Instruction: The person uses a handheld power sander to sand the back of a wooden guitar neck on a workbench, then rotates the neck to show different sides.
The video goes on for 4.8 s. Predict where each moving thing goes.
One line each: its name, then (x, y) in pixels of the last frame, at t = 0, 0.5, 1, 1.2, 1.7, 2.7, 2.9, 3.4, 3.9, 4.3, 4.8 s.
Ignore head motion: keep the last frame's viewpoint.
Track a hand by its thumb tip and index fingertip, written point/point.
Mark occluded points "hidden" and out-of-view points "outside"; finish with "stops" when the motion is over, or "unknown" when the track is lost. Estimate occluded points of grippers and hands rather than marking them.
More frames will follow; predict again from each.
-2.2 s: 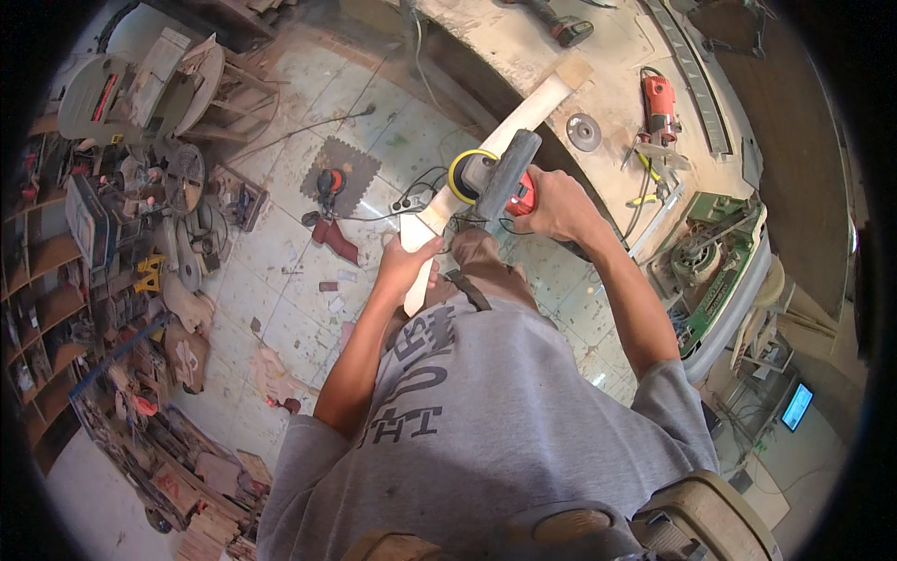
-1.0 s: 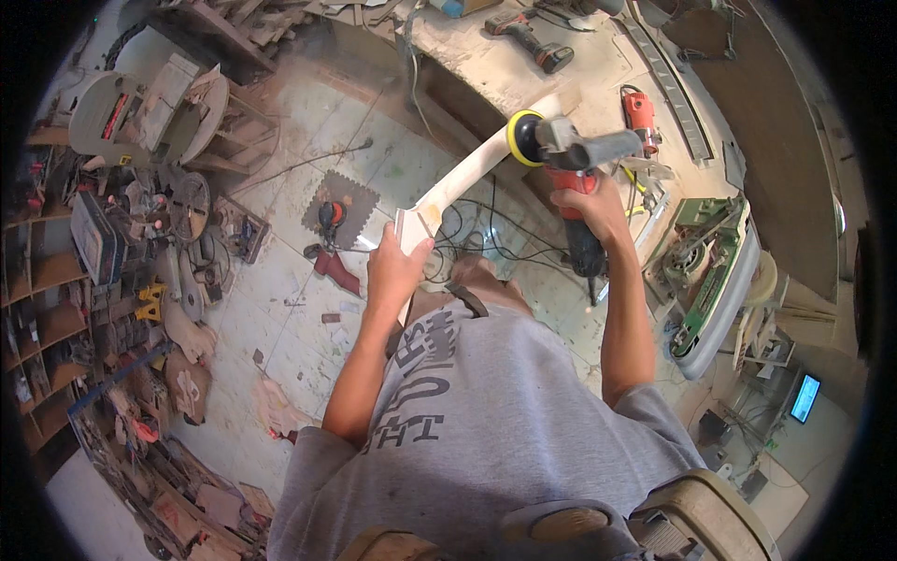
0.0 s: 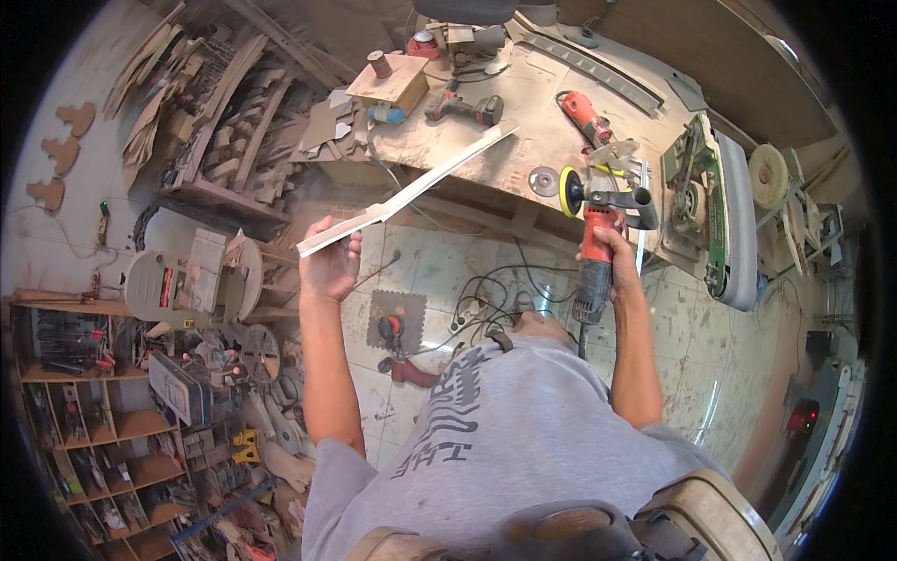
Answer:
wooden guitar neck: (426, 181) (425, 187) (447, 214) (449, 217) (442, 213) (421, 217) (421, 215) (414, 216) (412, 226) (420, 212) (352, 250)
red power sander with yellow pad: (598, 236) (585, 227) (583, 201) (574, 176) (559, 125) (542, 131) (543, 131) (541, 127) (545, 130) stops
left hand: (323, 216)/(355, 218) (317, 239)/(345, 237) (392, 321)/(384, 306) (397, 325)/(383, 315) (375, 312)/(366, 298) (317, 318)/(318, 283) (314, 319)/(315, 284) (323, 315)/(313, 299) (327, 323)/(316, 311) (298, 312)/(299, 278) (193, 252)/(165, 233)
right hand: (600, 228)/(589, 231) (607, 212)/(577, 208) (578, 198)/(574, 200) (565, 175)/(569, 174) (546, 120)/(552, 123) (529, 129)/(538, 136) (529, 129)/(540, 137) (527, 127)/(536, 135) (534, 129)/(540, 132) (534, 155)/(537, 131) (490, 279)/(493, 252)

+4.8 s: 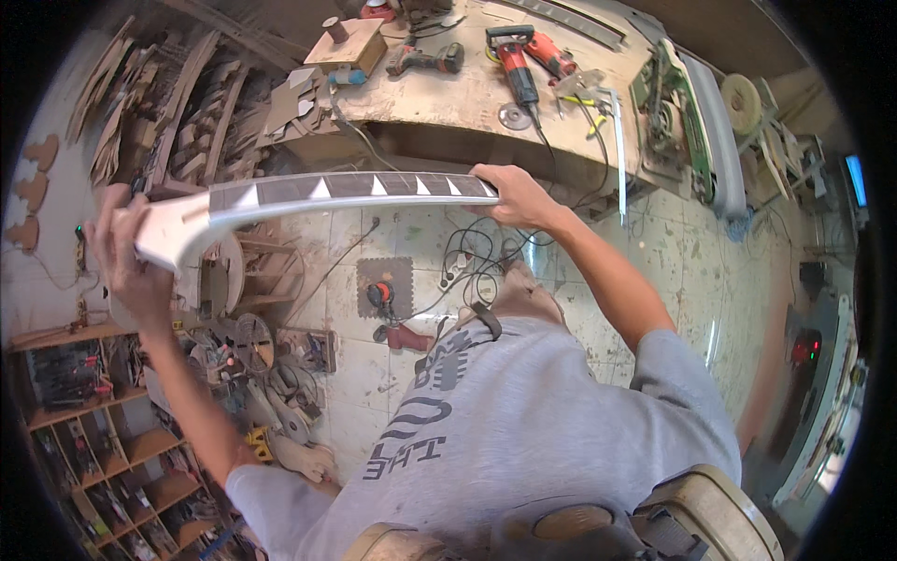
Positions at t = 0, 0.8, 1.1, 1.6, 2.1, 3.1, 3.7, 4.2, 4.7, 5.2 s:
wooden guitar neck: (322, 189) (462, 205) (458, 195) (424, 179) (396, 185) (381, 186) (396, 194) (407, 188) (400, 161) (387, 161)
left hand: (160, 222)/(131, 204) (386, 174)/(447, 157) (374, 164)/(432, 149) (372, 146)/(417, 161) (358, 140)/(397, 150) (327, 144)/(373, 159) (356, 137)/(378, 142) (353, 140)/(397, 125) (356, 145)/(405, 125) (353, 152)/(406, 164)
right hand: (470, 209)/(470, 183) (562, 307)/(591, 272) (574, 306)/(595, 275) (563, 311)/(585, 278) (529, 335)/(549, 286) (493, 332)/(501, 297) (498, 324)/(492, 300) (511, 314)/(494, 301) (501, 300)/(495, 292) (482, 326)/(488, 306)

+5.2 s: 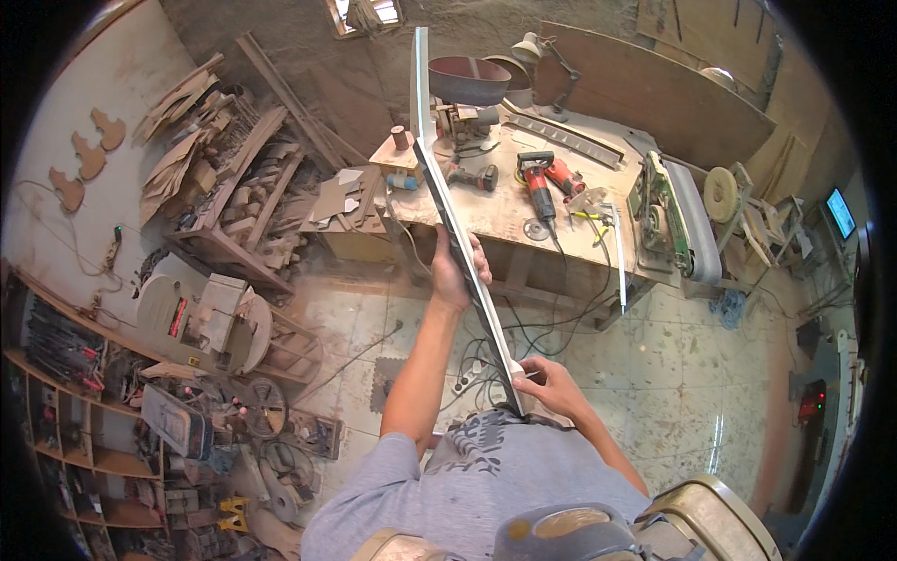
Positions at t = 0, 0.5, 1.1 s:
wooden guitar neck: (457, 238) (450, 239) (423, 268)
left hand: (435, 226)/(473, 241) (449, 235)/(471, 255) (412, 258)/(433, 266)
right hand: (515, 383)/(519, 371) (522, 387)/(526, 374) (613, 465)/(611, 468)

